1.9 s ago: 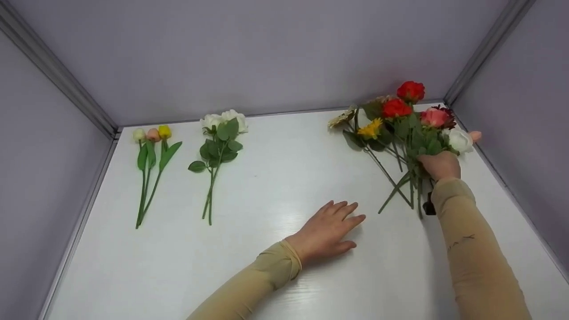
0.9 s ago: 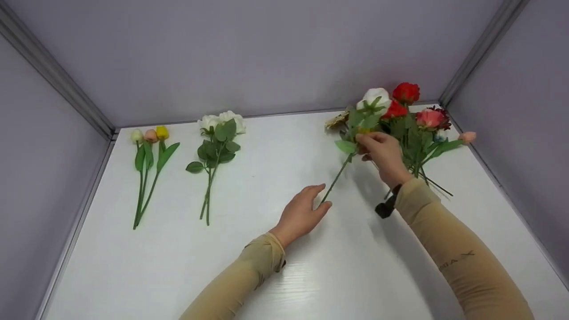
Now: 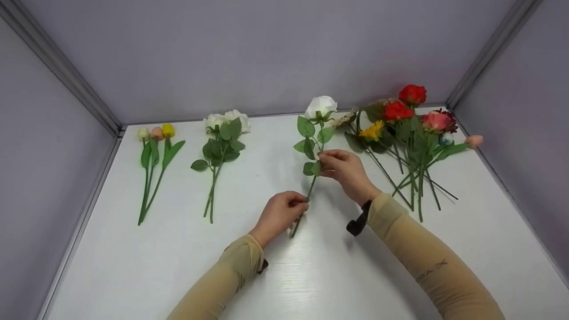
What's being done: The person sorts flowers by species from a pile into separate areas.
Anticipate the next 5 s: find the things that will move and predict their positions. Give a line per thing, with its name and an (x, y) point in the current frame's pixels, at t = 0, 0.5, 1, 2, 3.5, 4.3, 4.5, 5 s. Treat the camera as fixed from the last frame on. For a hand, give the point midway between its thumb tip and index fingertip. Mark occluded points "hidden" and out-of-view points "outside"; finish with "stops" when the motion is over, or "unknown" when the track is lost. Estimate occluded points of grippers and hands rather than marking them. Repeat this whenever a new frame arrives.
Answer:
white rose: (316, 148) (294, 145) (229, 145) (253, 151) (241, 147) stops
beige sunflower: (363, 144) (363, 144) (363, 144) (363, 144) (363, 144) (368, 145) (367, 144) (351, 138)
left hand: (309, 202) (276, 193) (215, 184) (227, 186) (318, 199) (370, 238) (367, 235) (345, 210)
right hand: (319, 154) (307, 160) (288, 167) (303, 165) (379, 150) (385, 173) (384, 174) (358, 169)

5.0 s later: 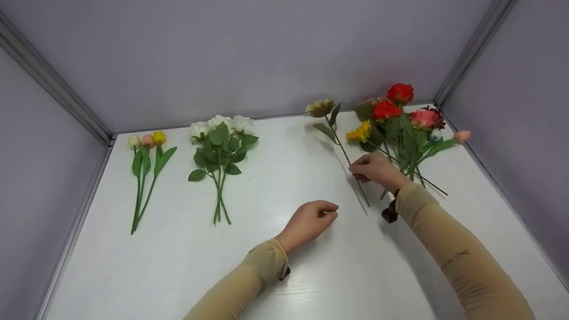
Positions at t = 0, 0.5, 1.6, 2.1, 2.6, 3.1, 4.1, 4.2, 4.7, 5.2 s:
beige sunflower: (336, 139) (320, 132) (301, 145) (297, 150) stops
ruffled red rose: (395, 140) (395, 140) (395, 140) (395, 140) (395, 140) (395, 140) (394, 142) (394, 142) (392, 141) (336, 142)
left hand: (338, 210) (323, 205) (292, 213) (284, 214) (300, 213) (344, 219) (376, 236) (375, 235) (364, 224) (324, 173)
right hand: (350, 168) (319, 170) (303, 164) (302, 168) (328, 158) (389, 148) (402, 167) (405, 167) (394, 165) (343, 171)

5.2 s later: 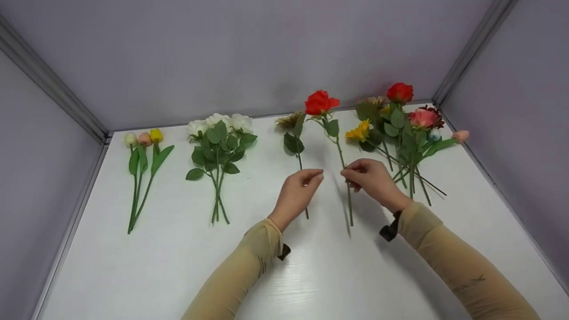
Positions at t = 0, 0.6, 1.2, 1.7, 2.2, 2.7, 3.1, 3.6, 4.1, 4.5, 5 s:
ruffled red rose: (336, 142) (292, 153) (285, 149) (289, 148) (269, 144) (228, 147) (234, 151) stops
left hand: (323, 173) (302, 165) (295, 159) (298, 166) (278, 162) (235, 158) (237, 162) (234, 160) (269, 158) (331, 196) (371, 239)
right hand: (342, 171) (302, 190) (295, 221) (296, 219) (288, 210) (282, 186) (283, 188) (294, 184) (348, 156) (396, 147) (398, 160)

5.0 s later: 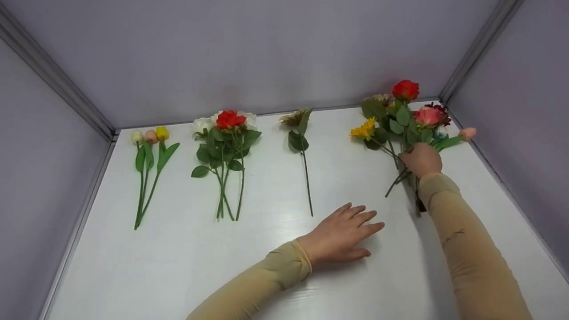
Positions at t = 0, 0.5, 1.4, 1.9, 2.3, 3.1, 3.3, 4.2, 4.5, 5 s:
round red rose: (405, 128) (406, 129) (332, 138) (292, 154) (292, 157) (288, 156) (257, 147) (215, 152) stops
left hand: (376, 236) (367, 234) (314, 169) (297, 166) (294, 169) (290, 175) (262, 168) (223, 167) (220, 166) (271, 155)
right hand: (403, 157) (404, 156) (336, 178) (298, 197) (296, 204) (294, 207) (289, 202) (274, 202) (289, 194) (366, 152)

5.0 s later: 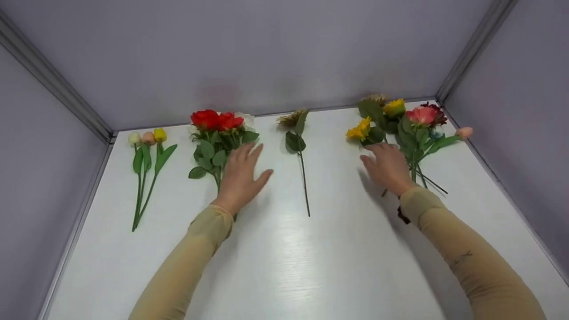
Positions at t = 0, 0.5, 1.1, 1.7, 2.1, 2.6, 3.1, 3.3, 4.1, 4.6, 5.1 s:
dark red sunflower: (438, 116) (438, 116) (434, 122) (431, 128) (432, 129) (418, 123) (313, 137) (292, 144) (284, 146) (290, 147) (307, 143)
left hand: (268, 156) (349, 206) (370, 232) (368, 234) (367, 233) (350, 202) (303, 152) (294, 153) (288, 157) (293, 166) (306, 163)
right hand: (362, 152) (418, 148) unknown

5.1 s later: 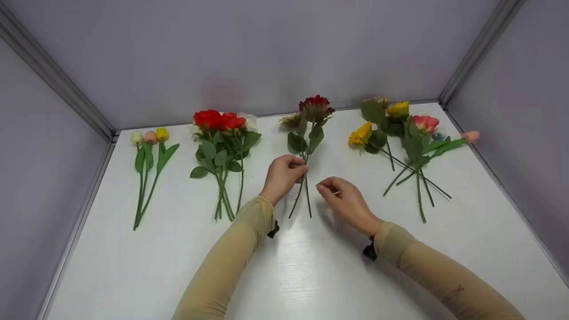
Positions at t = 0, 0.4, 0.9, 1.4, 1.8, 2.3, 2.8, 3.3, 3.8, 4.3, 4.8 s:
dark red sunflower: (309, 144) (309, 149) stops
pink rose: (417, 151) (417, 151) (417, 151) (417, 151) (417, 151) (415, 151) (421, 146) (389, 132) (313, 140) (297, 145) (285, 149)
left hand: (308, 165) (309, 165) (305, 170) (319, 166) (365, 211) (380, 244) (376, 238) (350, 203) (309, 204) (298, 207) (284, 203)
right hand: (317, 187) (335, 174) (336, 180) (386, 158) (417, 162) (417, 161) (417, 161) (380, 151) (311, 161) (297, 167) (283, 172)

